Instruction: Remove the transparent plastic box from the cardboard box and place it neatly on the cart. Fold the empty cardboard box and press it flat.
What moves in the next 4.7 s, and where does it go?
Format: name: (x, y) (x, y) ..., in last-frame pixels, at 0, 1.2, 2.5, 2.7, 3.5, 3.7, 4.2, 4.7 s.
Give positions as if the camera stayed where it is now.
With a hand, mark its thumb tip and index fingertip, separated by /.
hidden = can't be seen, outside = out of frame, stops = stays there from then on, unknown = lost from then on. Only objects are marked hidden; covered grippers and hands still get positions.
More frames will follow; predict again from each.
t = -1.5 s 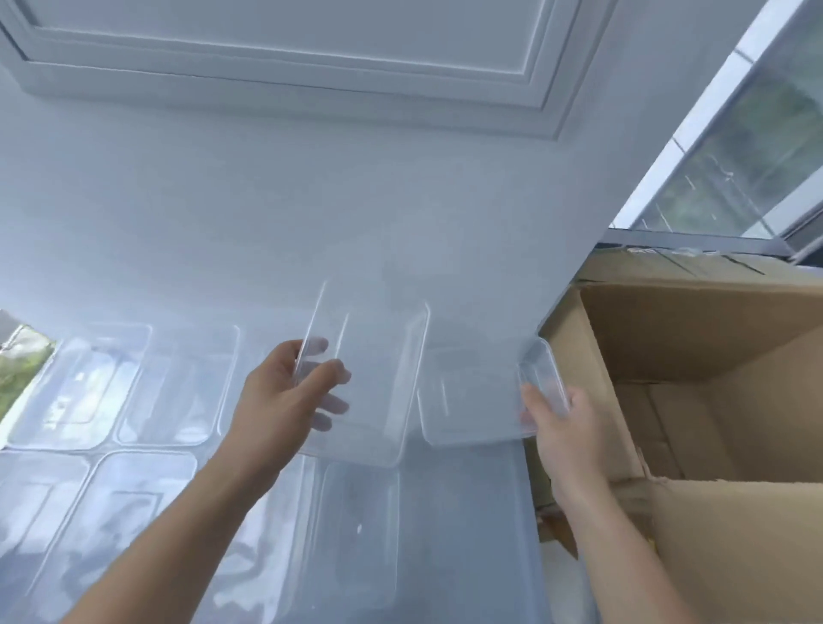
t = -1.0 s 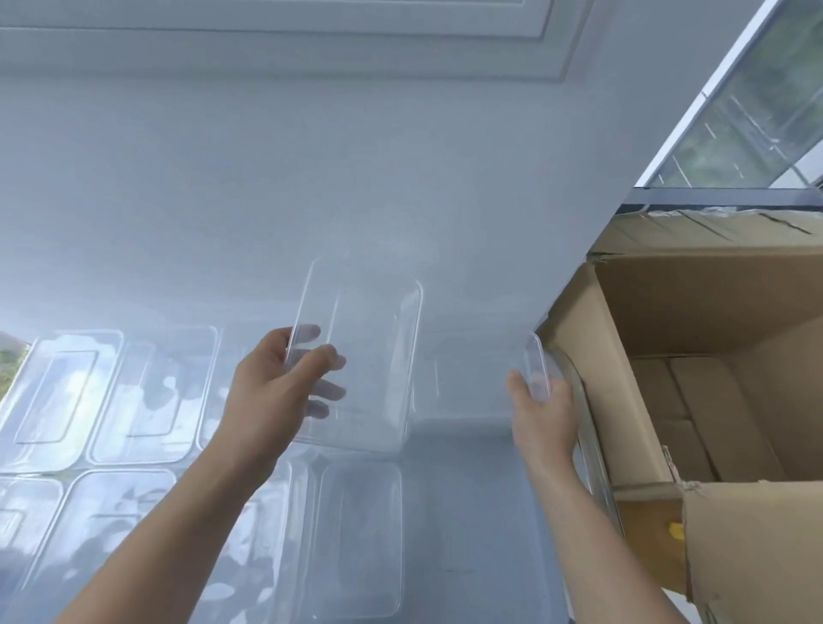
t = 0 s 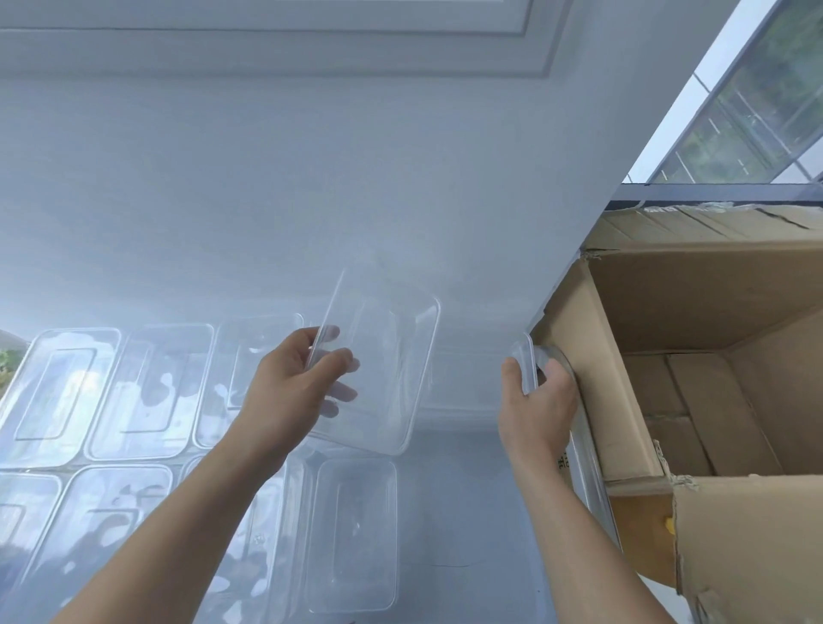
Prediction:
clear plastic container: (372, 360) (471, 357) stops
left hand: (347, 358)/(346, 334) (429, 339)/(420, 301) (427, 353)/(409, 308) (432, 374)/(415, 327) outside/(558, 548) outside/(715, 610) outside outside
right hand: (512, 360)/(532, 380) (520, 359)/(537, 367) (517, 370)/(556, 343) (524, 381)/(565, 348) outside outside outside outside

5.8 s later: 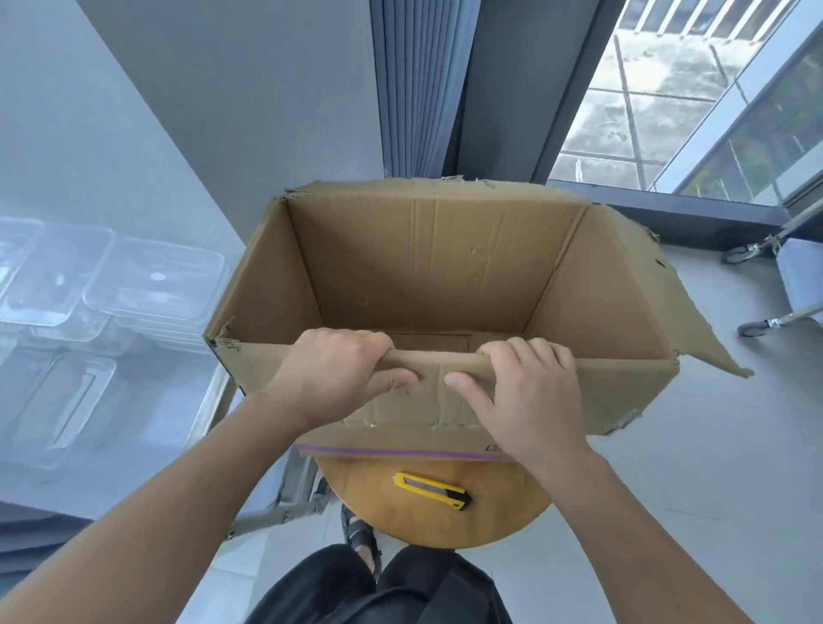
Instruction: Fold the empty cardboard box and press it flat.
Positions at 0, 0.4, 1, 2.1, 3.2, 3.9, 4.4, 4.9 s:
large cardboard box with purple stripe: (444, 322) (450, 335) (477, 333) (473, 280) (472, 277) (504, 258) (509, 274) (495, 288)
left hand: (416, 377)/(375, 363) (430, 250)/(409, 234) (433, 241)/(413, 182) (376, 281)/(327, 248) (355, 269)/(327, 266) (376, 128)/(298, 103) (381, 89)/(299, 67) (386, 134)/(315, 109)
right hand: (454, 368)/(486, 366) (476, 249)/(506, 253) (502, 218)/(531, 198) (562, 330)/(620, 319) (615, 319)/(623, 319) (708, 203)/(810, 188) (728, 150)/outside (673, 176)/(760, 169)

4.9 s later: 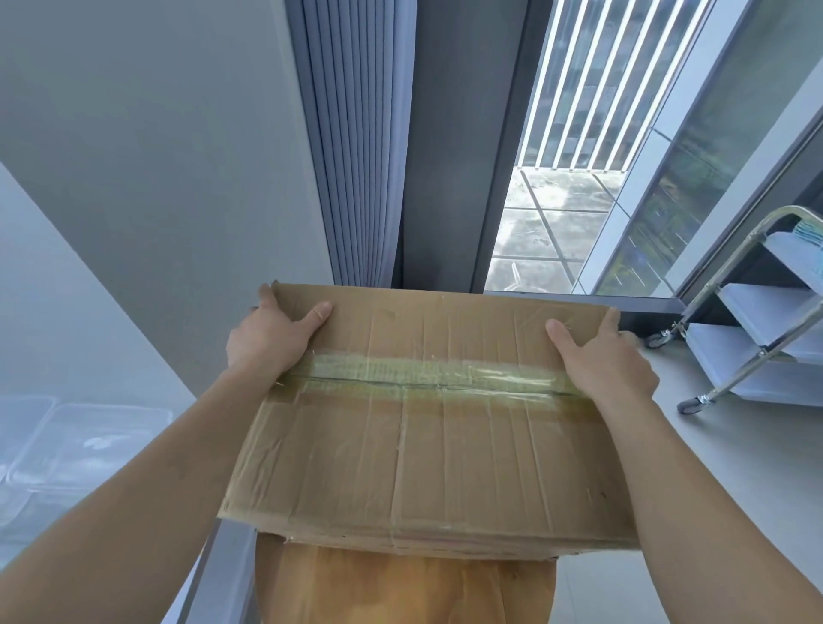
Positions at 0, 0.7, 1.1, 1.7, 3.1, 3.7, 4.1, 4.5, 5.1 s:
large cardboard box with purple stripe: (440, 414) (453, 442) (452, 433) (458, 458) (481, 456) stops
left hand: (327, 300)/(266, 281) (330, 380)/(283, 373) (331, 391)/(290, 361) (342, 408)/(304, 377) (309, 596)/(312, 522) outside/(339, 619) outside outside outside
right hand: (557, 317)/(619, 306) (576, 409)/(644, 409) (578, 409)/(627, 386) (581, 429)/(623, 402) (359, 601)/(389, 547) outside outside outside outside

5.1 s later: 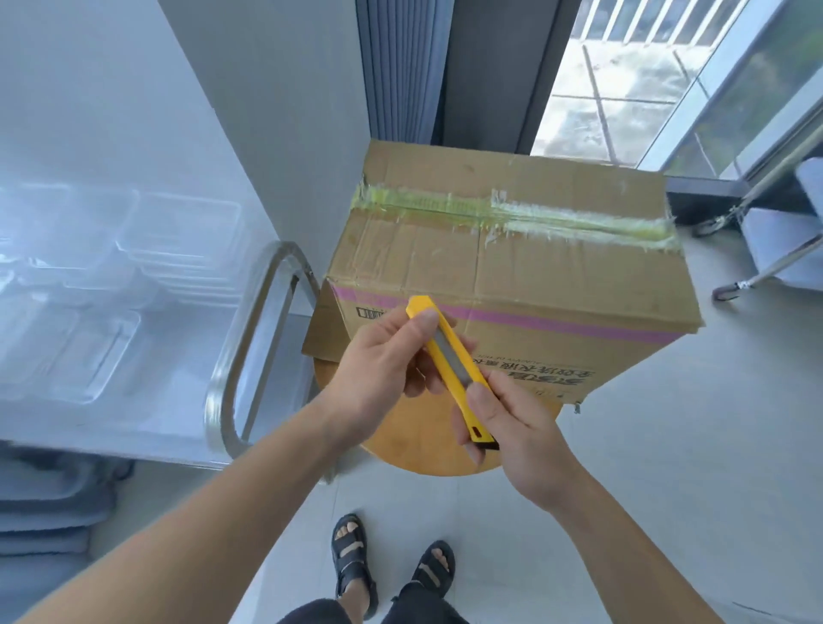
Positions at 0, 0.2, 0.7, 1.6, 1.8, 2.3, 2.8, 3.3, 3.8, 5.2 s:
yellow utility knife: (451, 371) (458, 349) (368, 217) (352, 153) (377, 158) (383, 184) (370, 218) (366, 214) (351, 208) (341, 219)
left hand: (429, 312)/(455, 332) (436, 277)/(466, 304) (344, 145)/(387, 180) (337, 93)/(374, 132) (356, 93)/(389, 128) (369, 136)/(378, 167) (372, 159)/(364, 162) (373, 168)/(379, 171) stops
right hand: (468, 383)/(447, 395) (477, 363)/(444, 375) (390, 222)/(367, 251) (364, 157)/(341, 177) (389, 162)/(371, 189) (364, 159)/(358, 149) (364, 206)/(367, 217) (360, 202)/(365, 214) (356, 204)/(348, 203) (343, 212)/(335, 206)

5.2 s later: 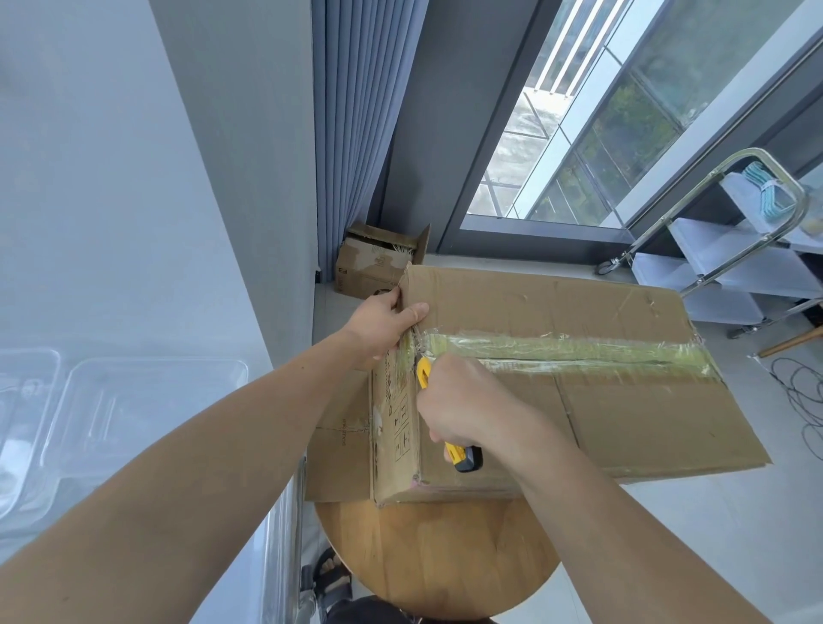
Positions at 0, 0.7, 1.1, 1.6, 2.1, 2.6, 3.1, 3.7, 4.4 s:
yellow utility knife: (445, 412) (499, 393) (507, 370) (486, 348) (466, 356) (475, 354) (485, 353) (492, 358) (512, 356)
left hand: (424, 301)/(417, 293) (410, 305)/(403, 306) (425, 341)/(397, 343) (424, 358)/(412, 395) (417, 366)/(422, 388) (418, 364)/(421, 388) (418, 363)/(409, 393) (418, 363)/(414, 393) (471, 370)/(458, 346)
right hand: (431, 390)/(439, 399) (484, 377)/(486, 384) (496, 362)/(480, 362) (489, 346)/(467, 359) (476, 353)/(449, 355) (488, 345)/(463, 358) (496, 346)/(468, 358) (502, 349)/(468, 360) (527, 344)/(494, 351)

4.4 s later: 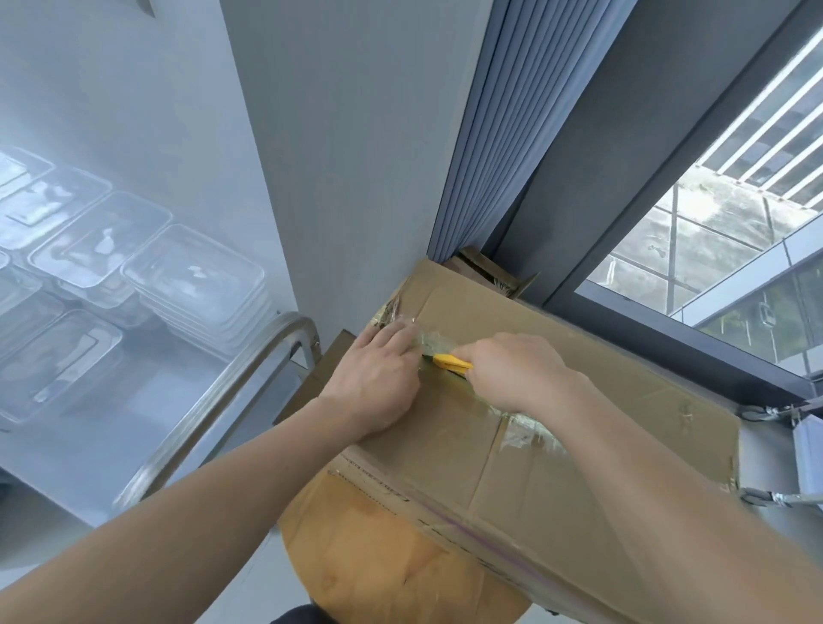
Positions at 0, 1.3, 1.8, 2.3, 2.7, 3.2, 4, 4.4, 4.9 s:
large cardboard box with purple stripe: (514, 431) (531, 453) (533, 456) (551, 463) (545, 463) (534, 451) (544, 448) (552, 451) (549, 454)
yellow utility knife: (464, 368) (558, 417) (597, 438) (637, 457) (639, 459) (666, 476) (747, 513) (766, 521) (768, 524)
left hand: (414, 357)/(425, 338) (493, 411)/(503, 396) (514, 421)/(503, 394) (556, 442)/(526, 423) (580, 444)/(568, 415) (575, 434)/(569, 383) (641, 450)/(607, 386) (657, 455)/(614, 386) (664, 467)/(629, 399)
right hand: (480, 361)/(453, 358) (578, 414)/(542, 411) (625, 440)/(588, 440) (661, 455)/(622, 452) (661, 459)/(627, 457) (691, 474)/(654, 478) (784, 508)/(767, 521) (817, 519)/(793, 530) (802, 524)/(793, 532)

